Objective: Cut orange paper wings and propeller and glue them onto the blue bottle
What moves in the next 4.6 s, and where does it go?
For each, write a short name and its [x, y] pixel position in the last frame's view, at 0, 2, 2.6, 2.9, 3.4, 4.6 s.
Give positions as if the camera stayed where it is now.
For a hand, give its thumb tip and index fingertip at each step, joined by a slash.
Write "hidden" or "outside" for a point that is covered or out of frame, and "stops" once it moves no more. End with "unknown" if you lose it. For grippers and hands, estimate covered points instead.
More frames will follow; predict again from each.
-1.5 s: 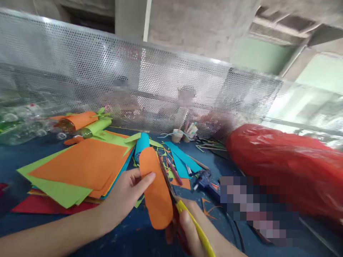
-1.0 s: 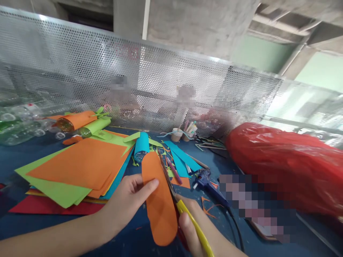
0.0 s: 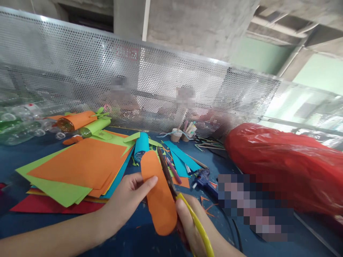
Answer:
rounded orange paper strip: [159, 193] [154, 148] stops
yellow and red scissors: [177, 199] [176, 190] stops
left hand: [161, 176]/[165, 184] [155, 149]/[153, 149] stops
right hand: [170, 195]/[171, 215] [176, 184]/[168, 206] [177, 191]/[168, 209] [175, 192]/[164, 205] [175, 193]/[167, 208] [174, 191]/[169, 208]

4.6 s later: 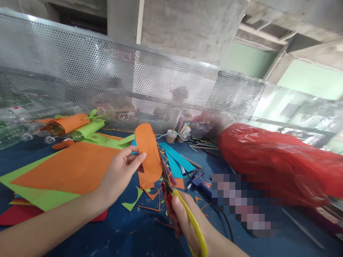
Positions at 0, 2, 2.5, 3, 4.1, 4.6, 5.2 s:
rounded orange paper strip: [148, 152] [149, 153] [148, 154] [147, 155] [154, 167] stops
left hand: [148, 152]/[147, 152] [148, 153]/[148, 153] [149, 154]/[148, 154] [147, 151]/[149, 154] [153, 160]/[154, 166] stops

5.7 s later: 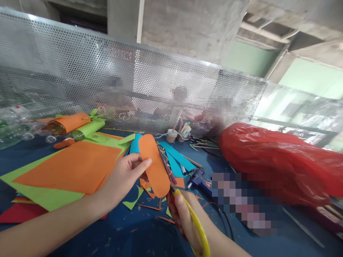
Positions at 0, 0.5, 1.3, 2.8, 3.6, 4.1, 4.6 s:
rounded orange paper strip: [154, 166] [151, 169] [156, 180] [156, 179] [156, 179] [158, 186] [158, 186]
left hand: [154, 159]/[156, 164] [150, 154]/[154, 157] [156, 162]/[155, 172] [156, 162]/[159, 165] [156, 162]/[157, 168] [161, 167]/[162, 173] [161, 167]/[160, 175]
right hand: [170, 192]/[165, 209] [172, 196]/[168, 219] [176, 194]/[168, 223] [173, 194]/[161, 213] [168, 193]/[164, 215] [172, 191]/[171, 223] [170, 188]/[161, 210]

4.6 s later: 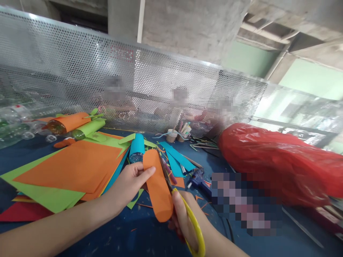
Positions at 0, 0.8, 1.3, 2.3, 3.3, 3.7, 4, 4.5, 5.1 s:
rounded orange paper strip: [158, 186] [145, 193] [145, 196] [148, 190] [151, 192] [149, 186] [148, 183] [145, 187] [148, 185]
yellow and red scissors: [173, 193] [166, 197] stops
left hand: [161, 167]/[161, 174] [142, 176]/[143, 184] [144, 185]/[142, 199] [146, 201]/[153, 201] [149, 204]/[155, 198] [147, 196]/[152, 194] [148, 196]/[151, 198] [148, 197]/[150, 200] [147, 197]/[149, 203]
right hand: [170, 187]/[161, 209] [169, 198]/[173, 193] [154, 202]/[149, 202] [154, 196]/[158, 197] [151, 206]/[152, 204] [154, 196]/[154, 202] [153, 197]/[156, 201] [153, 198]/[154, 203] [154, 201]/[151, 203]

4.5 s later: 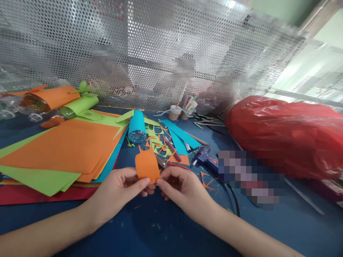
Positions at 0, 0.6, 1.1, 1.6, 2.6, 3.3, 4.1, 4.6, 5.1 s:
left hand: [151, 178]/[154, 181] [150, 178]/[153, 183] [151, 179]/[156, 179] [153, 181]/[157, 177] [151, 181]/[150, 180] [149, 181]/[146, 178] [148, 174]/[139, 160] [147, 171]/[141, 159] [152, 178]/[150, 165]
right hand: [157, 178]/[159, 183] [159, 182]/[155, 184] [162, 179]/[157, 180] [160, 179]/[157, 180] [159, 179]/[159, 180] [159, 182]/[160, 186] [160, 176]/[164, 165] [159, 178]/[161, 163] [160, 179]/[158, 180]

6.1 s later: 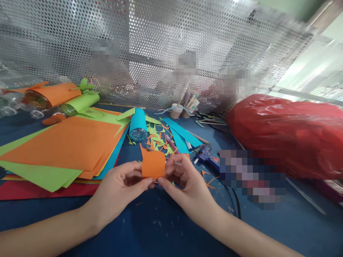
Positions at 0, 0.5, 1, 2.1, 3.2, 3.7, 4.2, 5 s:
rounded orange paper strip: [154, 165] [151, 164] [154, 167] [158, 172] [158, 166] [157, 170] [159, 168] [160, 173]
left hand: [153, 178]/[158, 171] [154, 177]/[157, 172] [155, 179]/[154, 164] [151, 174]/[145, 166] [152, 171]/[153, 167] [153, 173]/[152, 174] [153, 174]/[154, 174] [148, 177]/[152, 174]
right hand: [161, 178]/[168, 168] [161, 179]/[162, 160] [162, 178]/[160, 159] [162, 180]/[156, 176] [159, 177]/[158, 173] [160, 177]/[159, 174] [163, 173]/[164, 178] [163, 178]/[160, 174]

